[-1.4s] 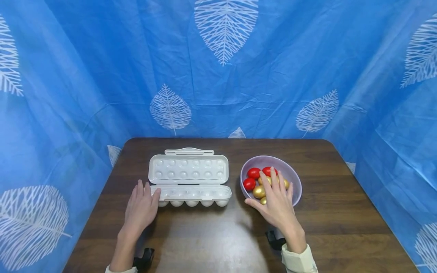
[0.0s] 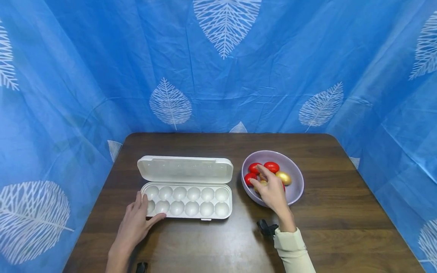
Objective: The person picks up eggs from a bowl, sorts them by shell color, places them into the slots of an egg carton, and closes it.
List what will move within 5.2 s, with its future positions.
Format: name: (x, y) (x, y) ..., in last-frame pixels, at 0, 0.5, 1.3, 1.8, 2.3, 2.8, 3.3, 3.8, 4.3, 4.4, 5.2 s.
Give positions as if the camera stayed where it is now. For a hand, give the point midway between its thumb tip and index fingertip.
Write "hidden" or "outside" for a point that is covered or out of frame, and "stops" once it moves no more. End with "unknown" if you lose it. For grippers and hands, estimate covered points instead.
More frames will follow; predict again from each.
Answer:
red egg: (251, 179) (251, 179) (249, 176) (249, 177) (253, 170) (249, 169) (229, 177) (193, 188) (171, 190) (167, 191) (152, 189)
right hand: (255, 174) (251, 176) (249, 174) (249, 173) (254, 167) (252, 168) (232, 179) (195, 188) (172, 189) (168, 190) (150, 188)

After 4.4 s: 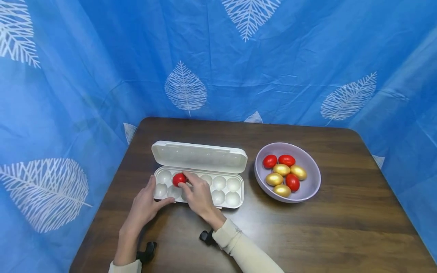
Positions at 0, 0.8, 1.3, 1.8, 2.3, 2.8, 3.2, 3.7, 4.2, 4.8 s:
red egg: (180, 180) (164, 176) stops
right hand: (180, 178) (163, 175) (162, 176) (162, 175) (174, 177) (200, 182) (228, 176) (267, 162) (275, 161) (270, 158)

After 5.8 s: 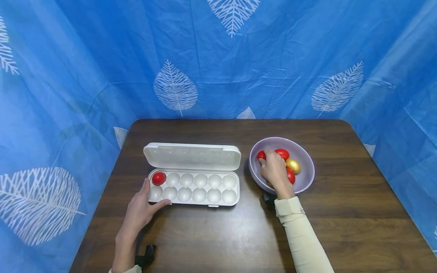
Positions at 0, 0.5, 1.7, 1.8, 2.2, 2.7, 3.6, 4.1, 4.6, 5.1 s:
red egg: (262, 156) (263, 153) (225, 170) (222, 170) (202, 176) (177, 179) (171, 178) stops
right hand: (263, 157) (265, 154) (229, 171) (225, 171) (203, 175) (177, 179) (168, 175) (167, 177) (180, 180) (199, 183)

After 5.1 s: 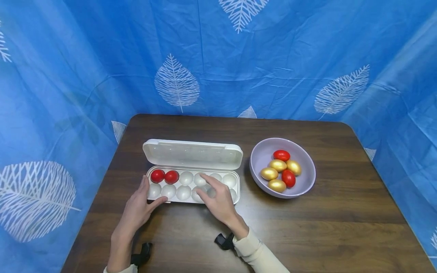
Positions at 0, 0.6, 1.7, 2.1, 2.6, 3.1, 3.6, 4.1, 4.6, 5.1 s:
red egg: (288, 178) (288, 178) (288, 178) (283, 173) (279, 169) (281, 167) (282, 162) (264, 170) (235, 180) (200, 184)
right hand: (200, 183) (250, 178) (288, 171) (284, 169) (280, 168) (282, 164) (284, 161) (266, 171) (234, 181) (198, 185)

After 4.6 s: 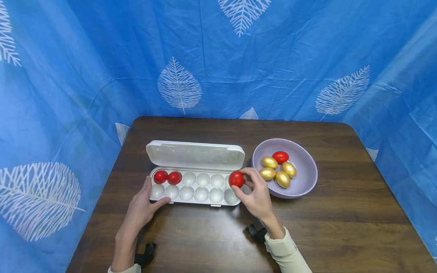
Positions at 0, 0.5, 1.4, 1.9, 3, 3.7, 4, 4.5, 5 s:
red egg: (236, 180) (202, 184) (188, 179) stops
right hand: (236, 181) (200, 185) (186, 180) (187, 179) (206, 191) (254, 175) (271, 163) (286, 155) (282, 155)

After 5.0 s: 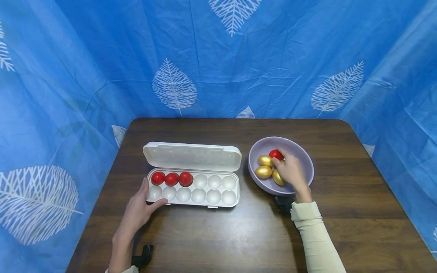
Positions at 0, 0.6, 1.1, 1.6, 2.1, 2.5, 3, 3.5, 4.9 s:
red egg: (277, 155) (271, 162) (271, 162) (268, 159) (269, 156) (268, 157) (253, 167) (233, 175) (199, 180)
right hand: (278, 153) (271, 161) (271, 162) (270, 159) (270, 157) (268, 159) (255, 170) (234, 177) (199, 181)

